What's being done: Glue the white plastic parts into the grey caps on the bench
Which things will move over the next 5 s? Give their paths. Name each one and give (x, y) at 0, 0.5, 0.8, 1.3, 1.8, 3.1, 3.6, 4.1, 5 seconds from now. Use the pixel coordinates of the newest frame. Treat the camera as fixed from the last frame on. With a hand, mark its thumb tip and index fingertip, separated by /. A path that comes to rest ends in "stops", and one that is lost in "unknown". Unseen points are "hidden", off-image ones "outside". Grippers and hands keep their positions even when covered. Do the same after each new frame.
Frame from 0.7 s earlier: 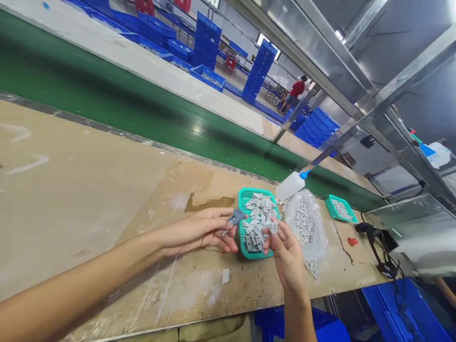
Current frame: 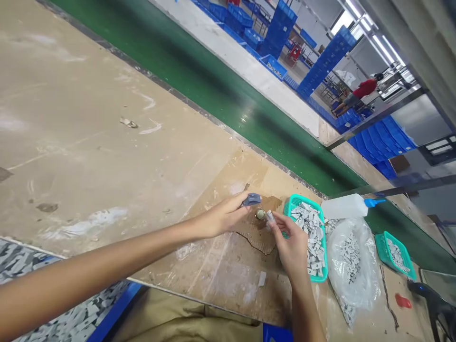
grey plastic cap: (252, 199) (251, 198) (253, 196) (252, 195) (253, 198) (253, 221) (253, 222) (250, 218) (241, 205)
small white plastic part: (270, 218) (267, 213) (266, 215) (261, 212) (260, 213) (260, 217) (255, 217) (250, 212) (247, 197)
left hand: (252, 208)/(259, 205) (250, 196)/(250, 196) (249, 196)/(249, 191) (247, 197)/(252, 191) (250, 202)/(253, 195) (248, 222)/(255, 216) (246, 222)/(255, 216) (246, 219)/(253, 213) (239, 212)/(246, 197)
right hand: (272, 222)/(272, 213) (271, 219)/(269, 210) (268, 219)/(267, 215) (264, 219)/(263, 213) (263, 220)/(261, 213) (268, 227)/(264, 215) (264, 229)/(258, 216) (260, 229)/(253, 212) (265, 226)/(263, 208)

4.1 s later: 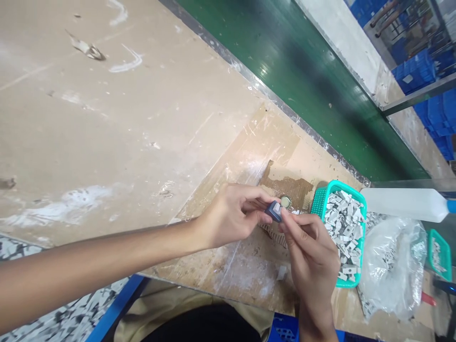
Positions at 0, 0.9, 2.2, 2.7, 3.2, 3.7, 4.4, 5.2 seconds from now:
grey plastic cap: (274, 211) (264, 194) (432, 288) (404, 282) stops
small white plastic part: (277, 208) (276, 189) hidden hidden hidden hidden hidden hidden
small white plastic part: hidden hidden hidden hidden hidden (315, 222) (288, 205) (295, 197)
left hand: (269, 215)/(281, 210) (264, 215)/(273, 186) unknown
right hand: (289, 232)/(283, 213) (298, 233)/(298, 208) (443, 296)/(430, 291) (430, 293)/(422, 291) (360, 246)/(355, 231) (315, 226)/(312, 219) (292, 213)/(287, 208) (297, 203)/(293, 197)

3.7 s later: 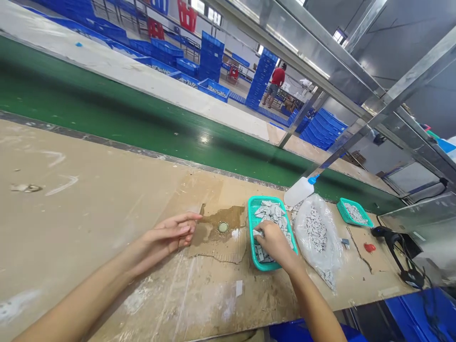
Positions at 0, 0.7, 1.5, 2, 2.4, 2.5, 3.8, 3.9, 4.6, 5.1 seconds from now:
small white plastic part: (256, 233) (223, 229) (228, 221) (231, 218) (231, 219) (230, 220) (222, 227) stops
left hand: (191, 230)/(200, 219) (189, 213)/(190, 205) (193, 175)/(197, 170) (196, 175)/(201, 170) (196, 175)/(202, 171) (196, 175)/(202, 170) (199, 172)/(208, 170) stops
right hand: (258, 236)/(253, 232) (230, 234)/(222, 231) (232, 225)/(226, 221) (236, 220)/(229, 219) (234, 220)/(230, 219) (233, 222)/(229, 221) (227, 231)/(222, 228) stops

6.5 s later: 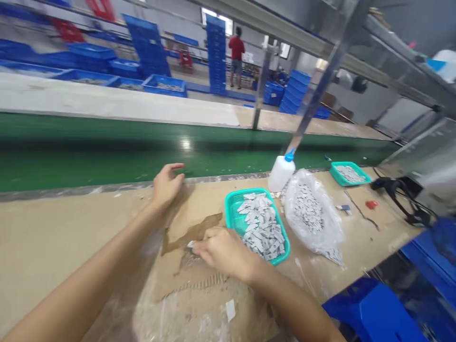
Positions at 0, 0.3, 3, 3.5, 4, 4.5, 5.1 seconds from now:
small white plastic part: (192, 245) (194, 247) (195, 255) (198, 248) (196, 246) stops
left hand: (185, 175)/(184, 167) (139, 200)/(144, 190) (126, 212)/(129, 199) (132, 206)/(140, 198) (131, 206)/(141, 198) (139, 206)/(149, 199) (158, 204)/(164, 204)
right hand: (193, 253)/(195, 250) (198, 249)/(194, 251) (196, 263)/(203, 253) (204, 249)/(197, 247) (200, 249)/(195, 247) (198, 249)/(198, 251) (197, 245)/(200, 248)

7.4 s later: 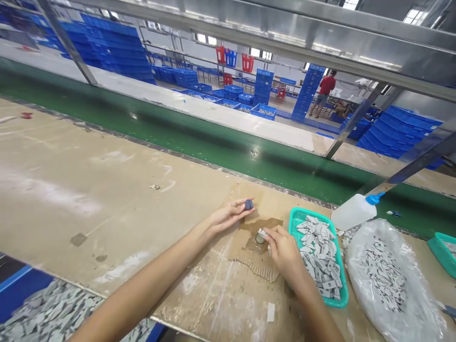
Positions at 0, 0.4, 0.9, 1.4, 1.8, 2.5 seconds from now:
small white plastic part: (262, 234) (270, 224) (264, 224) (261, 225) (267, 228) (267, 232)
grey plastic cap: (249, 204) (243, 210) (245, 221) (246, 223) (250, 221) (262, 225)
left hand: (248, 208)/(252, 200) (256, 224)/(256, 215) (260, 233)/(267, 223) (258, 234)/(265, 224) (261, 231)/(267, 232) (262, 236)/(266, 234)
right hand: (268, 235)/(261, 229) (274, 228)/(268, 221) (273, 234)/(264, 224) (267, 238)/(257, 226) (269, 232)/(261, 223) (264, 236)/(258, 233)

